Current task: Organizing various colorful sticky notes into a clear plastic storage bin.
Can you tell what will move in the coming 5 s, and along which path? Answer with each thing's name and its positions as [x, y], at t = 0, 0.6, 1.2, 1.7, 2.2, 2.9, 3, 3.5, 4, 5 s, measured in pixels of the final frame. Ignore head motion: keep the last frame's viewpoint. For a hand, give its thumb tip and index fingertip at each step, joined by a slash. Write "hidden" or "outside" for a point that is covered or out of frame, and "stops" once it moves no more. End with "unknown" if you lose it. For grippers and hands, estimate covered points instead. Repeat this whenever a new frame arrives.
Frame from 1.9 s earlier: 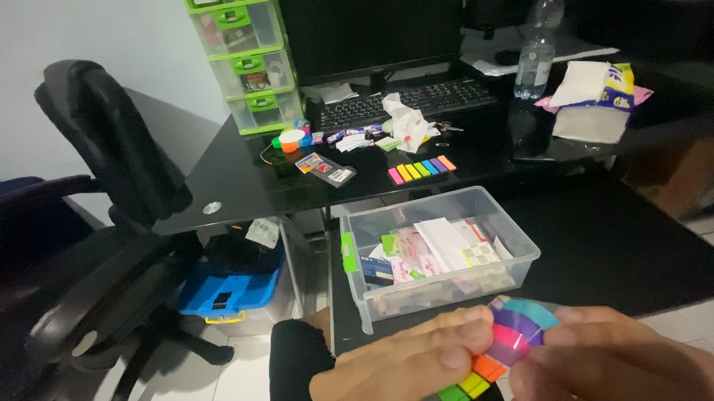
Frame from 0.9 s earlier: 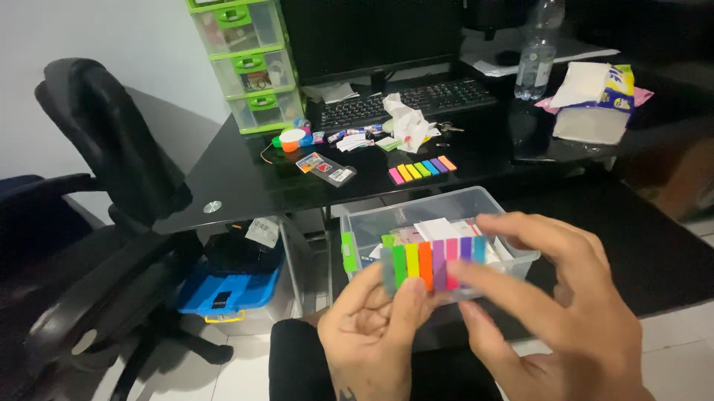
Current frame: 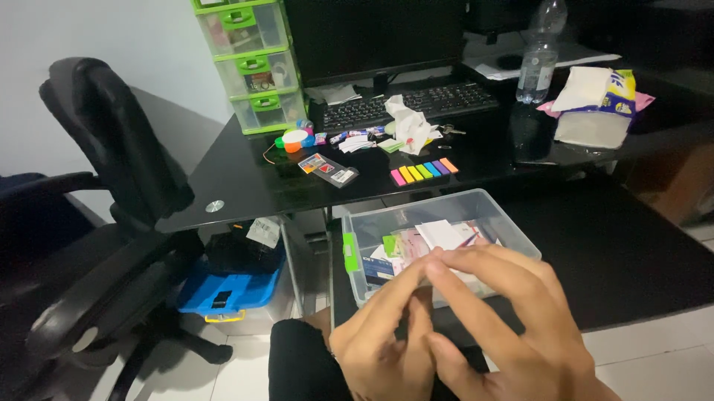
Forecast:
small rainbow strip of plastic index flags: [441, 267] [445, 268] [413, 250] [457, 224] [412, 232] [351, 220] [295, 249] [374, 248] [391, 272] [417, 243]
long strip of neon paper sticky notes: [424, 172] [424, 172] [424, 172] [424, 172] [424, 172] [426, 181] [425, 181] [420, 184] [436, 264] [463, 251]
left hand: [419, 291]/[423, 257] [425, 286]/[422, 257] [399, 272]/[389, 243] [412, 274]/[394, 228] [404, 265]/[399, 232] [383, 281]/[350, 241] [396, 312]/[322, 256] [374, 258]/[366, 248] [375, 267]/[374, 259] [411, 271]/[397, 245]
right hand: [431, 331]/[433, 270] [450, 303]/[464, 241] [450, 301]/[462, 253] [481, 230]/[462, 221] [426, 273]/[413, 244] [434, 195]/[430, 179] [436, 197]/[431, 179] [433, 192]/[430, 181] [444, 251]/[425, 254] [453, 240]/[455, 221]

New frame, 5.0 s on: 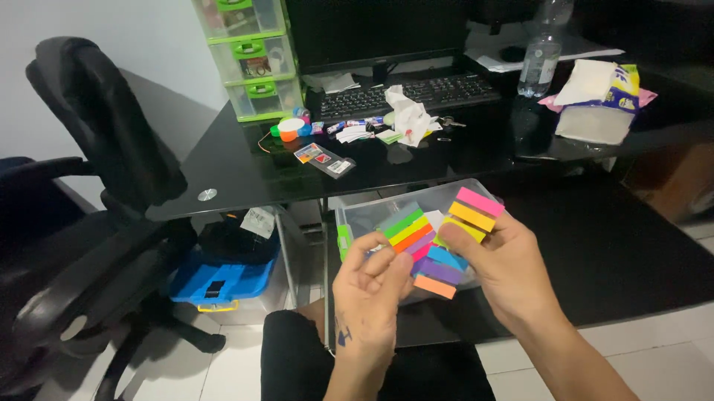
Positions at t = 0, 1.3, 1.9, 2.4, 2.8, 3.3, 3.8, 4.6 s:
long strip of neon paper sticky notes: [457, 243] [420, 252] [432, 183] [408, 148] stops
clear plastic sleeve with barcode label: [325, 159] [325, 159] [342, 188] [346, 209] [362, 223] [356, 223] [364, 220] [325, 256]
left hand: [405, 263]/[391, 237] [414, 275]/[405, 252] [344, 203]/[345, 185] [347, 204]/[348, 198] [358, 227]/[355, 202] [347, 244]/[321, 223] [364, 250]/[342, 193] [341, 247]/[335, 235]
right hand: [448, 232]/[450, 213] [423, 255]/[409, 233] [431, 190]/[427, 168] [367, 203]/[360, 169] [379, 222]/[384, 206] [380, 244]/[369, 214] [380, 220]/[365, 193] [423, 203]/[415, 160]

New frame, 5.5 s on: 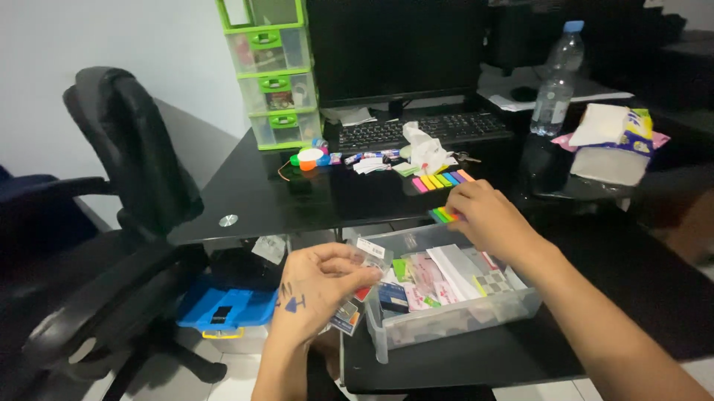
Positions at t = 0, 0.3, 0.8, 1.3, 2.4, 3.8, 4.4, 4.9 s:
small rainbow strip of plastic index flags: [446, 214] [518, 296] [450, 278] [472, 279] [465, 308] [437, 317] stops
clear plastic sleeve with barcode label: [359, 287] [402, 322] [415, 345] [421, 339] [442, 332] [432, 338] [431, 331] [432, 331]
left hand: [377, 277]/[366, 266] [421, 297]/[410, 284] [438, 326]/[429, 311] [438, 331]/[435, 305] [457, 334]/[449, 311] [455, 326]/[445, 307] [446, 318]/[432, 288] [450, 322]/[437, 290]
right hand: [447, 227]/[452, 207] [509, 287]/[521, 231] [495, 294]/[476, 258] [496, 274]/[490, 268] [474, 296]/[484, 292] [459, 312]/[457, 281] [463, 313]/[453, 280] [464, 317]/[450, 290]

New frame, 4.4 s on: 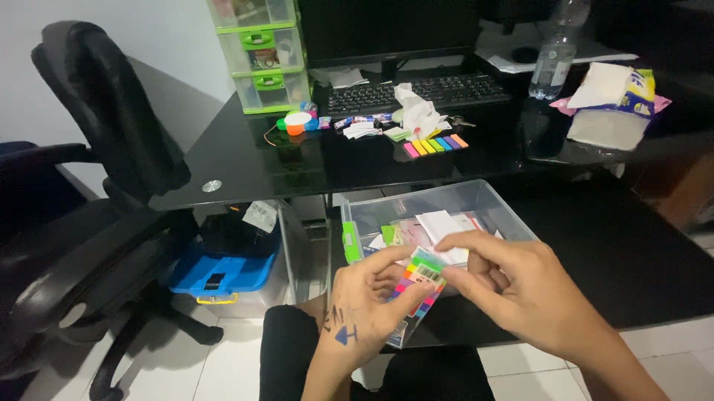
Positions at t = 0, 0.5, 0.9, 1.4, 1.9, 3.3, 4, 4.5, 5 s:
small rainbow strip of plastic index flags: [418, 285] [417, 288] [420, 306] [444, 319] [448, 320] [426, 321] [411, 304] [424, 323] [400, 304]
clear plastic sleeve with barcode label: [414, 299] [415, 298] [427, 304] [449, 315] [455, 318] [428, 311] [417, 294] [430, 301] [407, 281]
left hand: [429, 285]/[416, 255] [433, 289]/[421, 256] [444, 306]/[426, 239] [447, 314]/[438, 236] [447, 318]/[434, 228] [435, 293]/[411, 221] [431, 289]/[419, 220] [441, 299]/[415, 223] [417, 284]/[391, 231]
right hand: [447, 279]/[437, 246] [448, 284]/[434, 256] [441, 285]/[437, 260] [460, 285]/[447, 279] [466, 286]/[449, 269] [454, 298]/[440, 279] [439, 293]/[427, 283] [449, 273]/[444, 266] [409, 198]/[416, 156]

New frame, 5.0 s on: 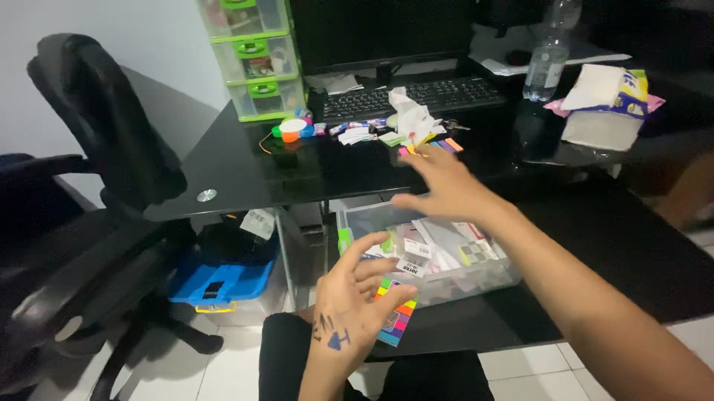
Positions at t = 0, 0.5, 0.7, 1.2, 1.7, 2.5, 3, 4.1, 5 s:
small rainbow strip of plastic index flags: [395, 313] [389, 314] [399, 314] [416, 327] [420, 324] [414, 327] [415, 322] [404, 315] [404, 314]
long strip of neon paper sticky notes: [433, 146] [407, 193] [474, 225] [486, 250] [458, 336] [509, 227] [486, 255] [458, 281] [470, 265]
clear plastic sleeve with barcode label: [402, 290] [395, 290] [403, 293] [422, 306] [435, 299] [434, 305] [434, 302] [433, 307] [435, 301]
left hand: [412, 293]/[385, 238] [405, 290]/[382, 239] [414, 294]/[393, 241] [436, 308]/[418, 254] [437, 305]/[425, 255] [445, 316]/[426, 255] stops
right hand: [403, 204]/[410, 162] [434, 189]/[428, 179] [521, 215]/[508, 223] [536, 232]/[527, 197] [502, 290]/[483, 232] [548, 212]/[563, 173] [523, 230]/[525, 189] [492, 258]/[489, 232] [521, 242]/[530, 219]

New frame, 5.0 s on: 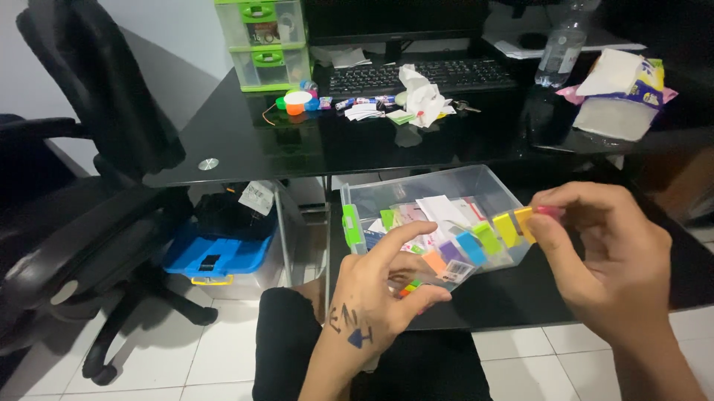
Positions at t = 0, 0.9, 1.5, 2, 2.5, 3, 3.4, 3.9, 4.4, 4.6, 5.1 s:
small rainbow strip of plastic index flags: [408, 290] [413, 293] [412, 294] [413, 297] [415, 299] [417, 302] [420, 308] [418, 308] [408, 299] [394, 291] [411, 286]
long strip of neon paper sticky notes: [489, 238] [493, 271] [506, 261] [499, 261] [487, 273] [493, 297] [498, 311] [491, 294] [471, 278] [467, 273] [448, 230]
clear plastic sleeve with barcode label: [442, 277] [446, 296] [446, 281] [451, 279] [449, 288] [448, 306] [450, 315] [449, 313] [442, 293] [429, 288] [425, 272]
left hand: [452, 292]/[434, 226] [448, 295]/[438, 221] [457, 306]/[436, 216] [451, 303]/[434, 209] [455, 297]/[437, 208] [464, 315]/[449, 221] [467, 332]/[460, 229] [468, 329]/[447, 217] [460, 304]/[436, 211] [454, 294]/[426, 207] [442, 264]/[400, 204]
right hand: [534, 223]/[546, 199] [521, 275]/[530, 236] [529, 278]/[550, 262] [524, 281]/[545, 261] [510, 286]/[502, 258] [594, 260]/[490, 262] [643, 209]/[500, 274] [509, 293]/[503, 289] [482, 295]/[487, 277] [481, 312]/[492, 274] [478, 257]/[524, 226]

